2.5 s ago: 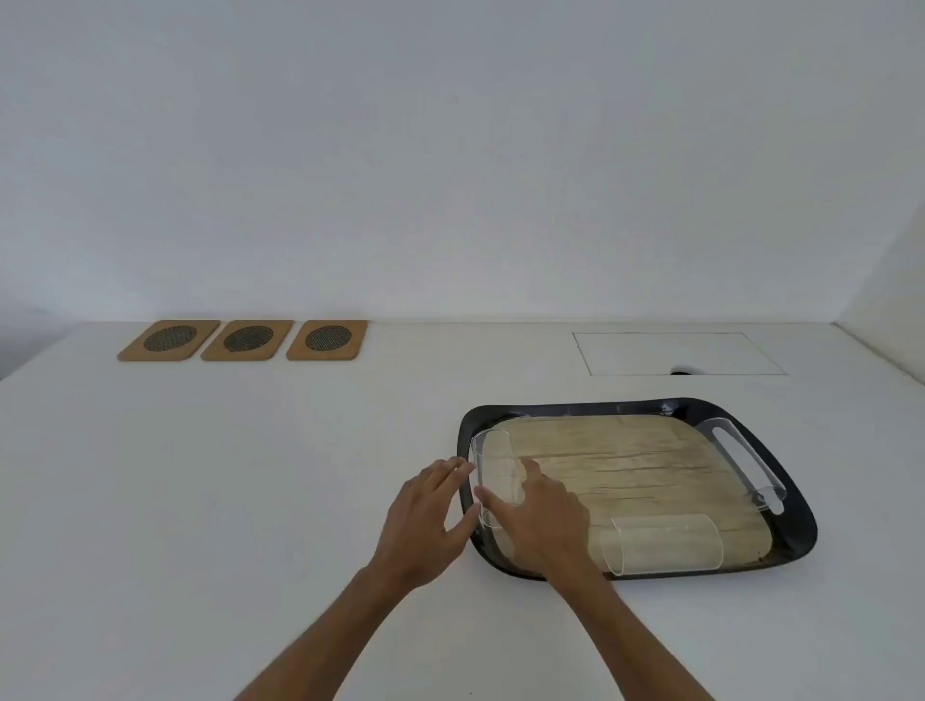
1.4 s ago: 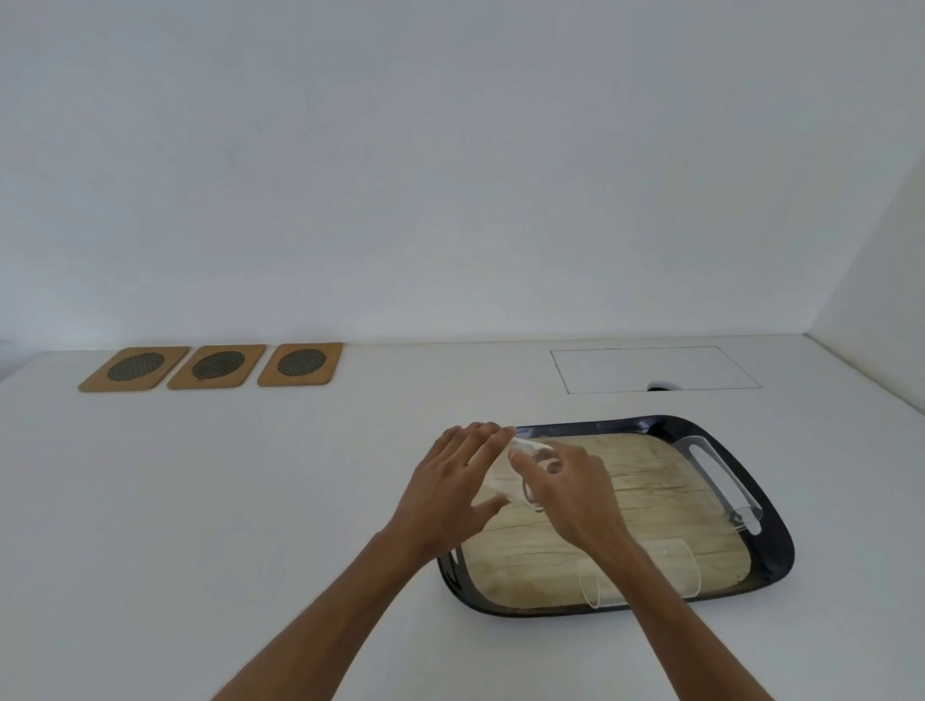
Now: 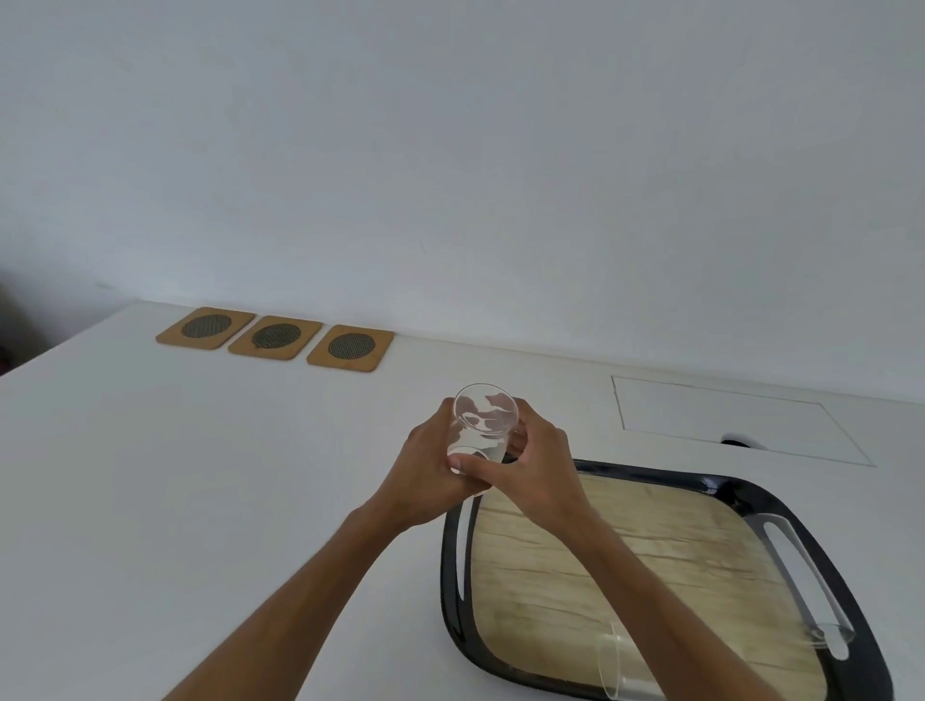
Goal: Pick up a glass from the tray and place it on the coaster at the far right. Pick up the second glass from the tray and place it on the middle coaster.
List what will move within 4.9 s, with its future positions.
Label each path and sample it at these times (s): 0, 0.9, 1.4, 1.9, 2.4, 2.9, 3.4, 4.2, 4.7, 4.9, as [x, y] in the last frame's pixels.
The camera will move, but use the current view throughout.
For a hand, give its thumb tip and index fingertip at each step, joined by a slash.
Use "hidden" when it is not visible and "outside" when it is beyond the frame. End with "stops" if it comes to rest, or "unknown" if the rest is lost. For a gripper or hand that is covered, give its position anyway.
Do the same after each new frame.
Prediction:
clear drinking glass: [481, 432] [367, 350] [351, 333] [348, 323] stops
clear drinking glass: [650, 665] [650, 665] [650, 665] [650, 665] [650, 665] [650, 665] [650, 665] [653, 659] [645, 547] [614, 512]
left hand: [497, 477]/[481, 409] [289, 433]/[290, 400] [291, 429]/[293, 403] [294, 432]/[294, 408] [293, 431]/[294, 407] [296, 440]/[293, 432] [423, 517]/[420, 487] [640, 683]/[621, 582] [629, 617]/[610, 545] [605, 601]/[590, 528]
right hand: [446, 462]/[475, 407] [335, 368]/[372, 340] [329, 338]/[358, 317] [327, 327]/[355, 310] [327, 327]/[373, 302] [364, 361]/[373, 355] [527, 496]/[536, 478] outside/[656, 613] [630, 587]/[669, 478] [602, 553]/[636, 454]

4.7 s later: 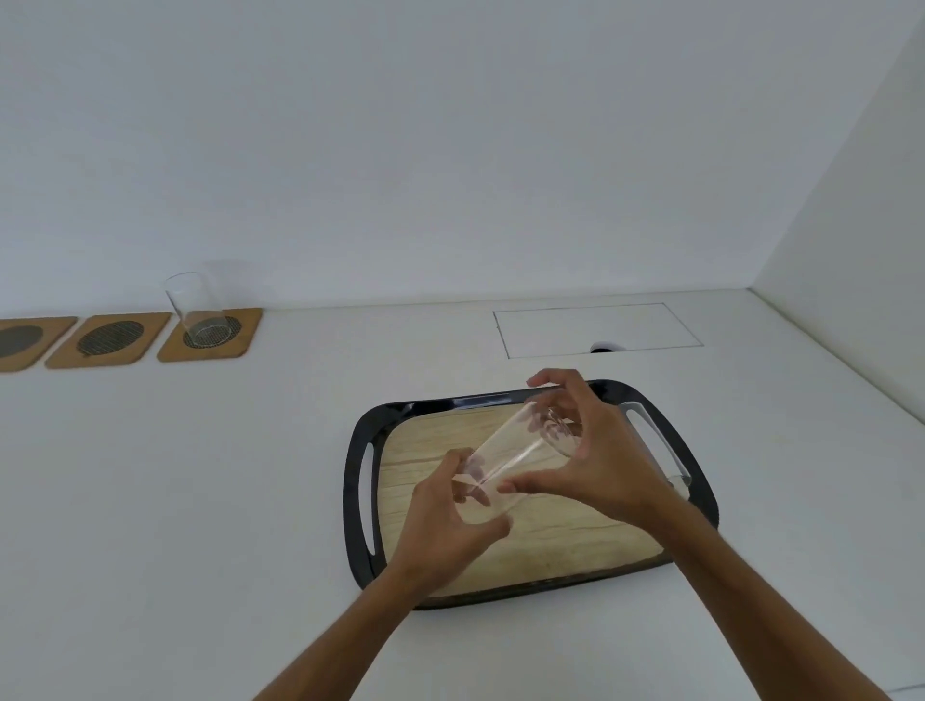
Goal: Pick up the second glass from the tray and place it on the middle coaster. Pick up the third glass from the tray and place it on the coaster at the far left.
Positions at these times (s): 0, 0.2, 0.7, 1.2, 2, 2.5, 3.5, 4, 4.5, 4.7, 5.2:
clear drinking glass: [517, 457] [482, 434] [410, 424] [284, 400] [139, 380] [91, 338] [85, 312] stops
left hand: [515, 520]/[492, 464] [490, 514]/[471, 454] [432, 510]/[423, 438] [332, 451]/[292, 413] [181, 423]/[156, 384] [64, 448]/[63, 419] [63, 441]/[59, 412] [66, 441]/[61, 414] [68, 449]/[53, 434] [125, 462]/[116, 451] [287, 478]/[280, 466]
right hand: [503, 495]/[527, 390] [472, 473]/[494, 375] [387, 463]/[393, 379] [227, 449]/[291, 366] [100, 411]/[157, 351] [62, 356]/[103, 317] [61, 322]/[95, 294] [37, 313]/[102, 274] [83, 370]/[105, 378] [180, 406]/[201, 413] [506, 455]/[509, 458]

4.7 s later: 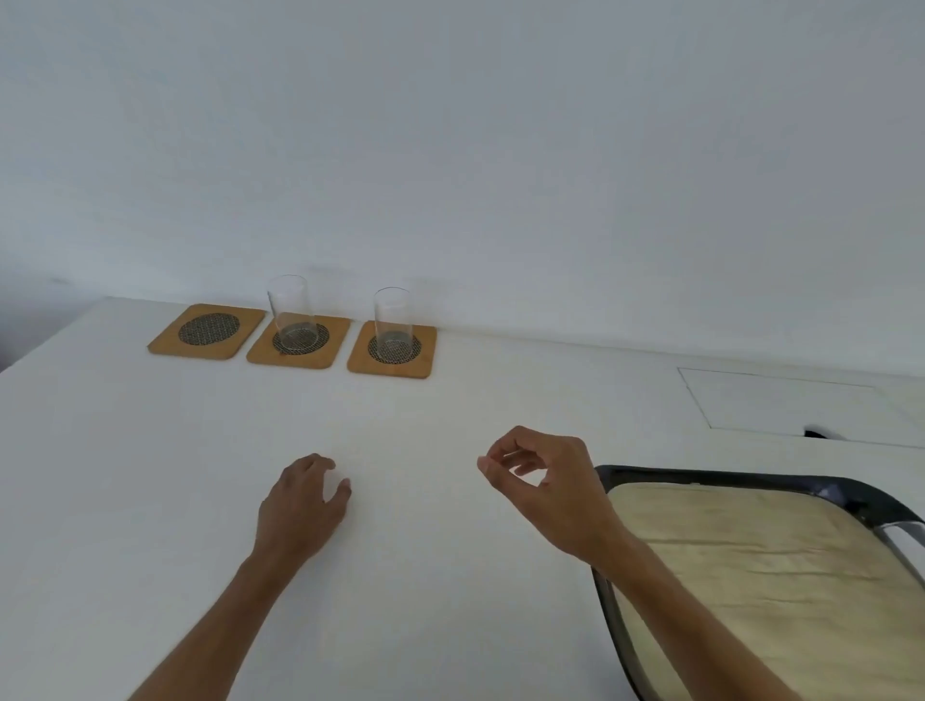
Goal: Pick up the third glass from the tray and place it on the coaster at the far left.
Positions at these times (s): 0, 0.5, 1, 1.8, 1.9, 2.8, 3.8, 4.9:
clear drinking glass: [905, 556] [905, 556] [905, 556] [916, 557] [920, 562] [736, 504] [416, 399] [214, 303]
left hand: [349, 485]/[334, 470] [560, 555]/[544, 535] [735, 633]/[709, 604] outside outside [789, 584]/[766, 475] [439, 425]/[391, 374] [209, 434]/[194, 402]
right hand: [491, 464]/[499, 472] [838, 585]/[847, 592] [922, 610]/outside outside outside [805, 599]/[807, 477] [348, 427]/[403, 352] [184, 313]/[215, 277]

